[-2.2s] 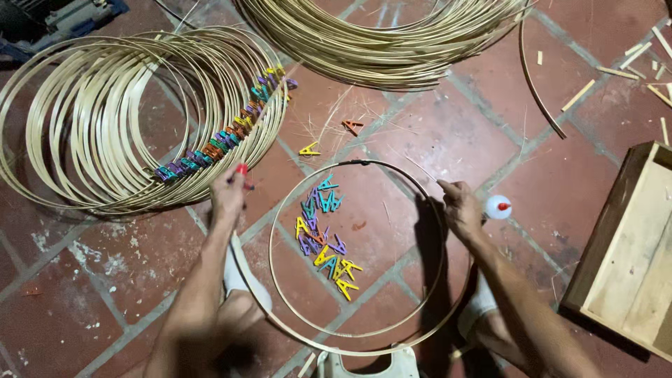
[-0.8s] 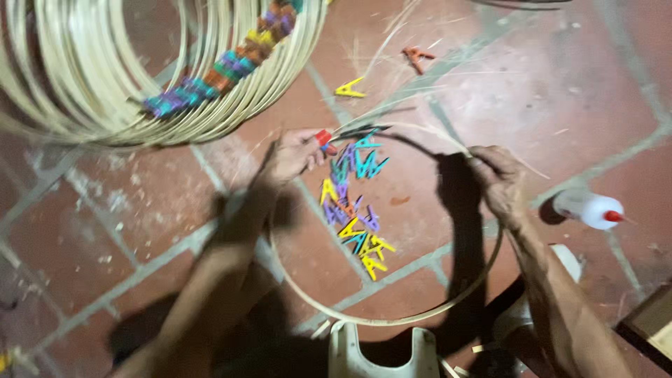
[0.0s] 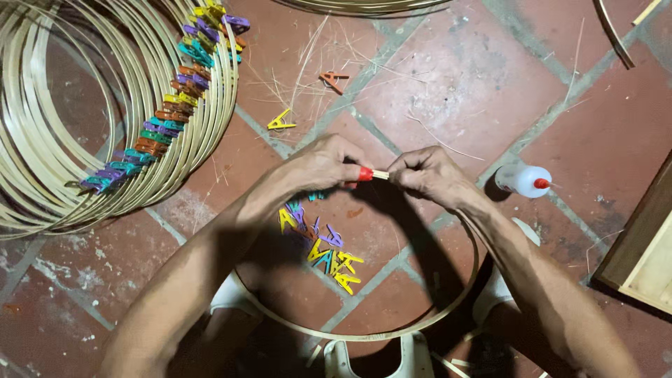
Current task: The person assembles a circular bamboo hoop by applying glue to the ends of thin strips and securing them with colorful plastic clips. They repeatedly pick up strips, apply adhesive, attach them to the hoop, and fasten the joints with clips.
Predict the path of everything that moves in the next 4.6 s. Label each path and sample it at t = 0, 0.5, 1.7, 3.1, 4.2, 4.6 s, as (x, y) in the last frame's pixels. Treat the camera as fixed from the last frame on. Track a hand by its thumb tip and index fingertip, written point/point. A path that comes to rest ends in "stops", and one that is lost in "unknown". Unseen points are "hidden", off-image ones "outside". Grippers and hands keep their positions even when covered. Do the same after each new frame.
bamboo strip bent into a hoop: (359, 336) (338, 377) outside (273, 265) (290, 315) (287, 330)
glue bottle with red cap: (524, 180) (524, 180) hidden outside outside outside
left hand: (365, 172)/(365, 177) (301, 141)/(309, 142) outside (298, 350)/(287, 277) outside/(304, 337) outside/(304, 361)
right hand: (401, 178)/(393, 180) (423, 165)/(416, 165) outside outside/(349, 375) outside/(444, 320) outside/(436, 308)

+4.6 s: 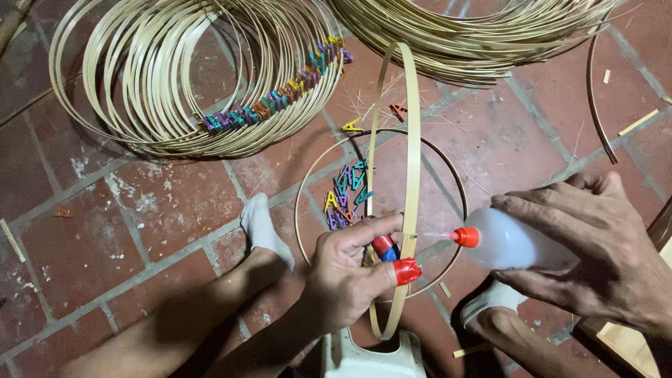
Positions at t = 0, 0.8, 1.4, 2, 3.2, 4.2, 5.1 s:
bamboo strip bent into a hoop: (411, 189) (394, 191) (426, 190) (428, 189) (417, 190) (414, 204) (458, 247)
glue bottle with red cap: (509, 239) (436, 269) (519, 238) (522, 237) (529, 223) stops
yellow plastic clip: hidden hidden hidden hidden hidden (420, 257) (427, 298)
left hand: (402, 268)/(407, 222) (391, 250)/(393, 208) (411, 267)/(420, 220) (414, 266)/(419, 221) (400, 254)/(413, 222) (387, 261)/(400, 227) (395, 292)/(400, 278)
right hand: (510, 282)/(501, 201) (441, 306)/(431, 243) (513, 282)/(500, 201) (500, 301)/(503, 204) (379, 260)/(379, 244) (438, 255)/(429, 239) (501, 217)/(497, 210)

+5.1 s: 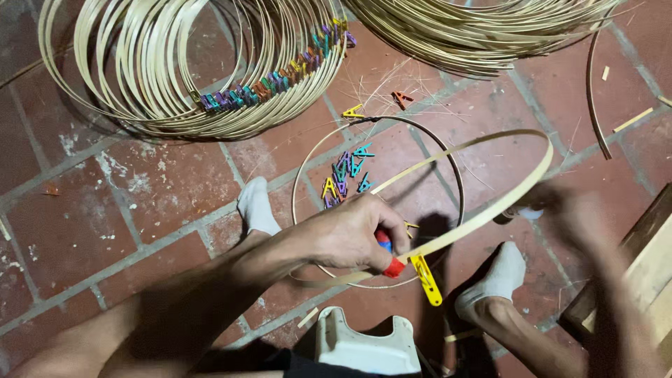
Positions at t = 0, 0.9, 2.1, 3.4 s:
bamboo strip bent into a hoop: (457, 229) (401, 248) (121, 51) (142, 96)
yellow plastic clip: (425, 278) (428, 283) (182, 126) (227, 97)
stack of clipped bamboo hoops: (194, 53) (194, 53) (194, 53) (157, 45)
left hand: (394, 273)/(398, 260) (397, 274)/(404, 261) (168, 135)/(175, 127) (232, 103)/(226, 102)
right hand: (496, 201)/(492, 194) (427, 228)/(418, 185) (278, 133)/(276, 135) (283, 34)/(284, 46)

